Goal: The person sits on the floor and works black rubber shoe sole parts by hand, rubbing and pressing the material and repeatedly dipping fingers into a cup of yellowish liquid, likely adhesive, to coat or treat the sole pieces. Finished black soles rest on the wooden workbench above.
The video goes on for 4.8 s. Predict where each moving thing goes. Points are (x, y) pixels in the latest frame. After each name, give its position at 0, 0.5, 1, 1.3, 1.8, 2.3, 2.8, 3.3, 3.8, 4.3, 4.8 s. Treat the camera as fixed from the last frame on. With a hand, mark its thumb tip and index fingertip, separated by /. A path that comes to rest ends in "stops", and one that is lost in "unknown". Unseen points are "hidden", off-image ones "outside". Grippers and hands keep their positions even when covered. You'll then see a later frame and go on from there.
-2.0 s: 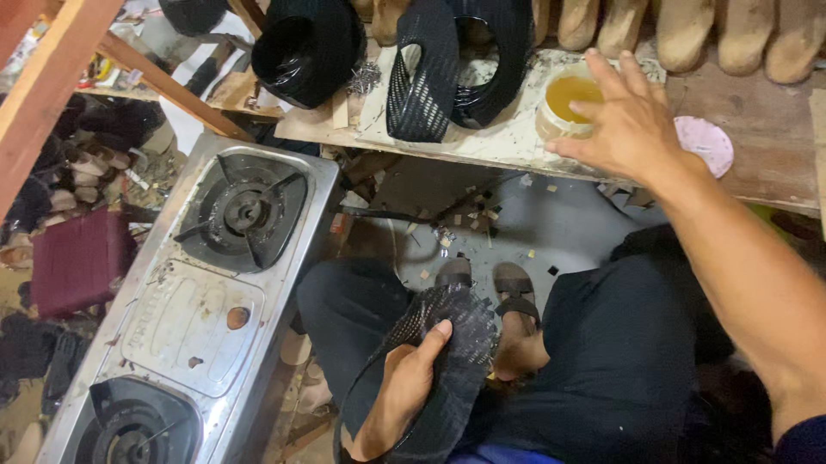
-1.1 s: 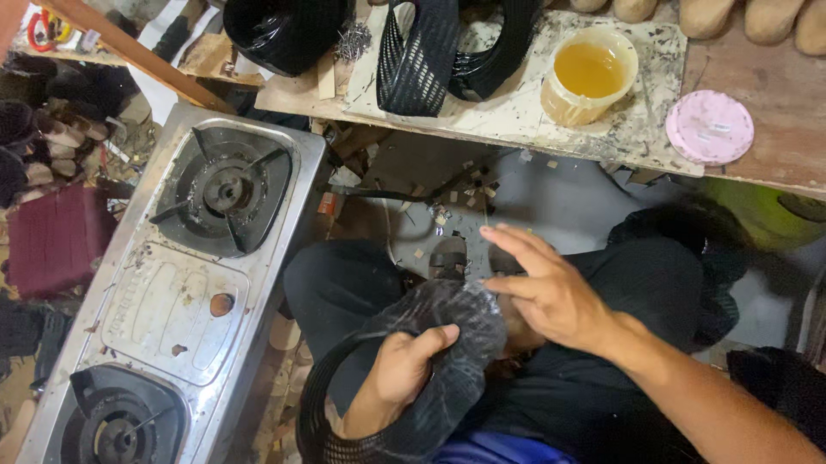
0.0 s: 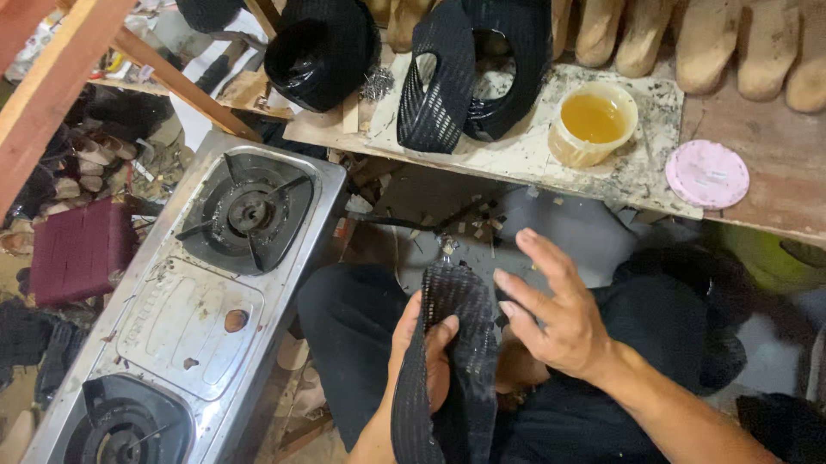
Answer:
black perforated shoe upper: (449, 361) (454, 359) (420, 354) (419, 353) (452, 352) (444, 353) (431, 346) (439, 342) (462, 358) (446, 358) (432, 355)
left hand: (455, 320)/(451, 286) (466, 327)/(461, 291) (424, 310)/(426, 296) (419, 318)/(418, 299) (457, 312)/(449, 280) (444, 315)/(438, 288) (431, 319)/(435, 310) (440, 315)/(433, 327) (475, 338)/(476, 320) (458, 325)/(452, 326) (434, 314)/(439, 298)
right hand: (509, 304)/(498, 273) (518, 286)/(490, 264) (570, 167)/(581, 126) (576, 147)/(594, 119) (499, 312)/(485, 283) (502, 314)/(494, 270) (549, 160)/(570, 115) (544, 250)/(545, 228) (520, 315)/(494, 295) (522, 320)/(494, 307) (502, 328)/(475, 318)

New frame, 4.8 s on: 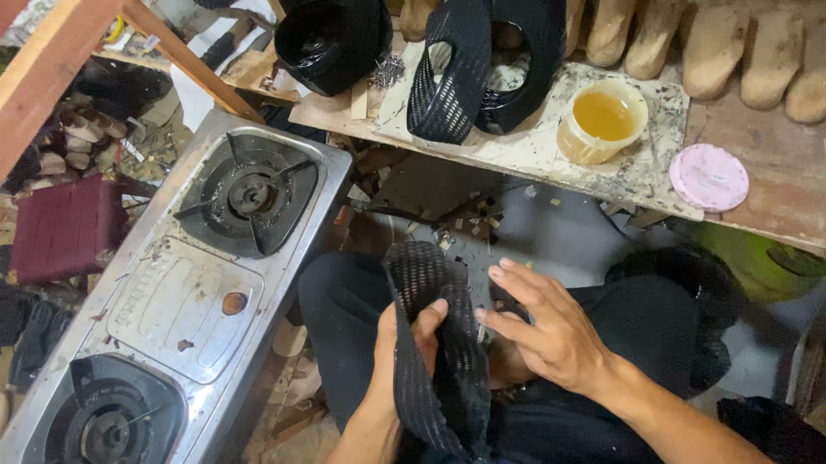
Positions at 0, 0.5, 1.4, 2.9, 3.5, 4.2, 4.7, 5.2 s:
black perforated shoe upper: (439, 345) (427, 349) (452, 344) (431, 330) (442, 316) (395, 347) (414, 354) (431, 309)
left hand: (442, 305)/(447, 290) (441, 314)/(442, 328) (470, 312)/(477, 320) (447, 315)/(452, 324) (469, 313)/(485, 306) (451, 323)/(448, 335) (431, 317)/(441, 309) (470, 310)/(482, 302)
right hand: (508, 323)/(483, 310) (531, 232)/(534, 200) (514, 342)/(490, 315) (595, 155)/(618, 143) (512, 331)/(490, 313) (540, 252)/(540, 218) (594, 158)/(612, 113) (515, 346)/(486, 321)

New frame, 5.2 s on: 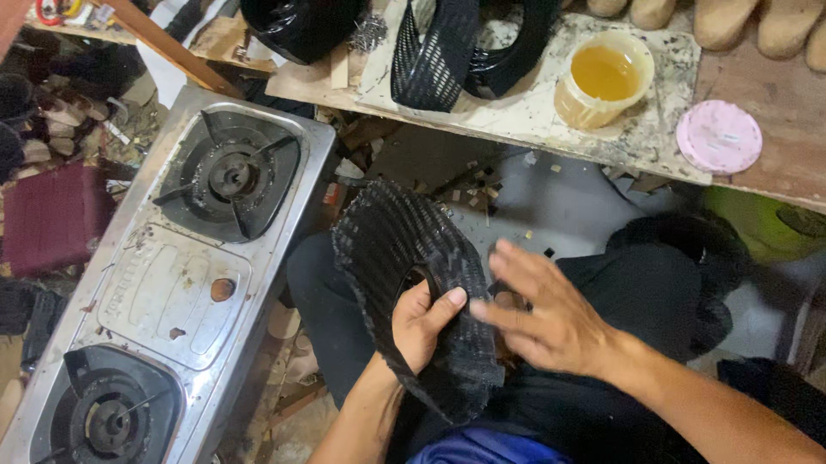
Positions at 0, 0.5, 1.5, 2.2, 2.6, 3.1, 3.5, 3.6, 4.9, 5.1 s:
black perforated shoe upper: (419, 294) (412, 316) (447, 336) (434, 348) (427, 327) (391, 345) (379, 342) (388, 361) outside outside
left hand: (459, 294)/(473, 284) (457, 293)/(471, 286) (473, 330)/(491, 314) (475, 323)/(491, 305) (471, 320)/(487, 306) (463, 310)/(473, 312) (446, 302)/(456, 321) (451, 307)/(455, 334) outside outside/(525, 451)
right hand: (506, 329)/(474, 307) (511, 332)/(487, 339) (519, 332)/(503, 331) (519, 335)/(502, 329) (527, 327)/(506, 334) (515, 379)/(490, 385) (498, 407)/(528, 333) (492, 407)/(531, 325) outside outside

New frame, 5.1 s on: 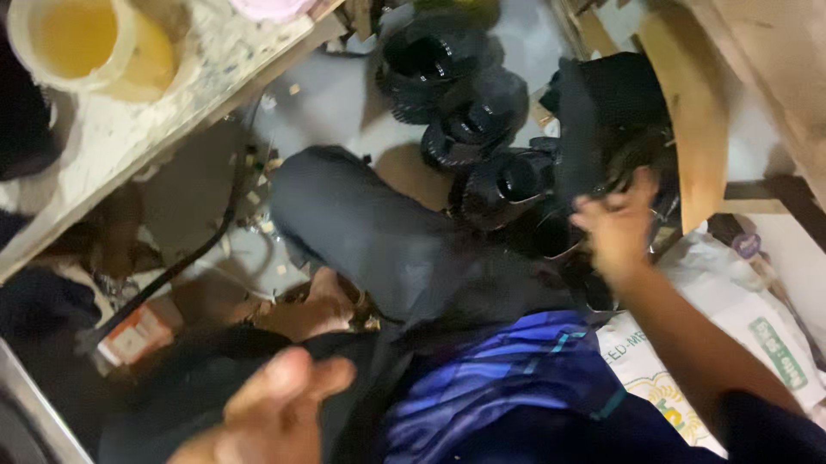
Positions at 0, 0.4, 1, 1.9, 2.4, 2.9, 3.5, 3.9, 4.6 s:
black perforated shoe upper: (604, 148) (508, 191) (506, 190) (518, 171) (518, 171) (518, 171) (518, 171) (518, 171) hidden
left hand: outside/(264, 426) (180, 390)/(186, 348) (169, 325)/(200, 312) (173, 305)/(198, 292) (259, 317)/(251, 282) (295, 323)/(336, 322) (297, 249)/(335, 243) (321, 247)/(352, 223) outside
right hand: (577, 195)/(643, 155) (479, 223)/(548, 189) (507, 186)/(572, 180) (504, 196)/(549, 164) (328, 278)/(286, 229) (347, 269)/(311, 227) (375, 235)/(333, 159) (380, 166)/(323, 154) (346, 214)/(315, 193)

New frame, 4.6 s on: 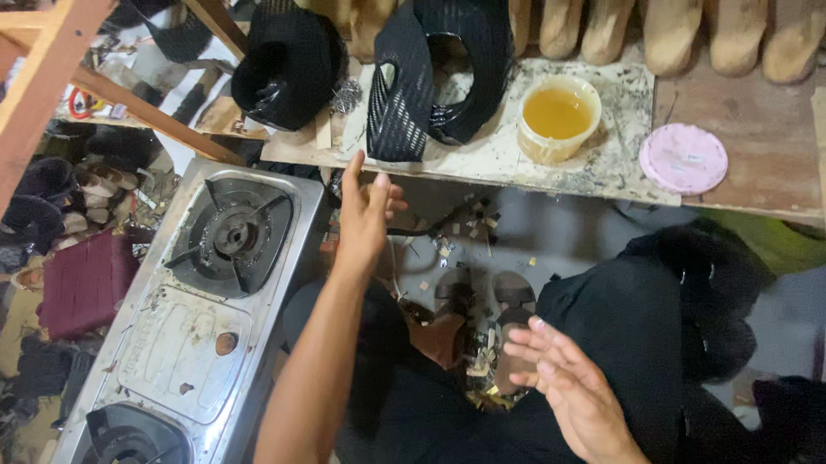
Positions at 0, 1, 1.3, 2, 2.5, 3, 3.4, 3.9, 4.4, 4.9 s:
black perforated shoe upper: (400, 90) (384, 372) (383, 377) (402, 389) (420, 389) (381, 391) (364, 388) (410, 381) (400, 381) (373, 391)
left hand: (382, 169)/(374, 153) (436, 336)/(432, 325) (411, 342)/(420, 332) (443, 323)/(453, 311) (445, 326)/(462, 318) (401, 331)/(418, 316) (388, 345)/(396, 313) (430, 311)/(441, 304) (409, 303)/(425, 295) (402, 330)/(415, 312)
right hand: (545, 362)/(530, 319) (557, 180)/(573, 139) (536, 155)/(557, 106) (505, 348)/(467, 323) (507, 338)/(474, 337) (537, 167)/(546, 127) (546, 150)/(562, 141) (482, 340)/(454, 314) (499, 340)/(453, 334) (521, 159)/(537, 107)

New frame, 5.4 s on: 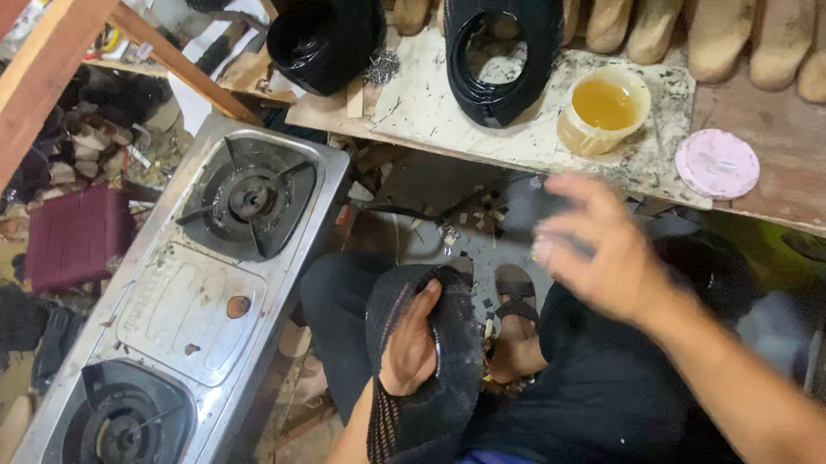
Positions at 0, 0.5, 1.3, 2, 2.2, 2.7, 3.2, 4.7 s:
black perforated shoe upper: (423, 361) (449, 367) (435, 382) (406, 343) (419, 340) (435, 337) (432, 352) (412, 344)
left hand: (432, 285)/(457, 285) (441, 296)/(457, 289) (457, 317)/(472, 314) (438, 318)/(455, 319) (444, 315)/(461, 312) (463, 296)/(481, 286) (462, 299)/(482, 292) (438, 312)/(449, 321)
right hand: (545, 253)/(546, 230) (525, 327)/(494, 313) (516, 285)/(507, 239) (567, 148)/(592, 99) (580, 142)/(599, 109) (520, 317)/(494, 293) (528, 318)/(500, 303) (571, 190)/(582, 184)

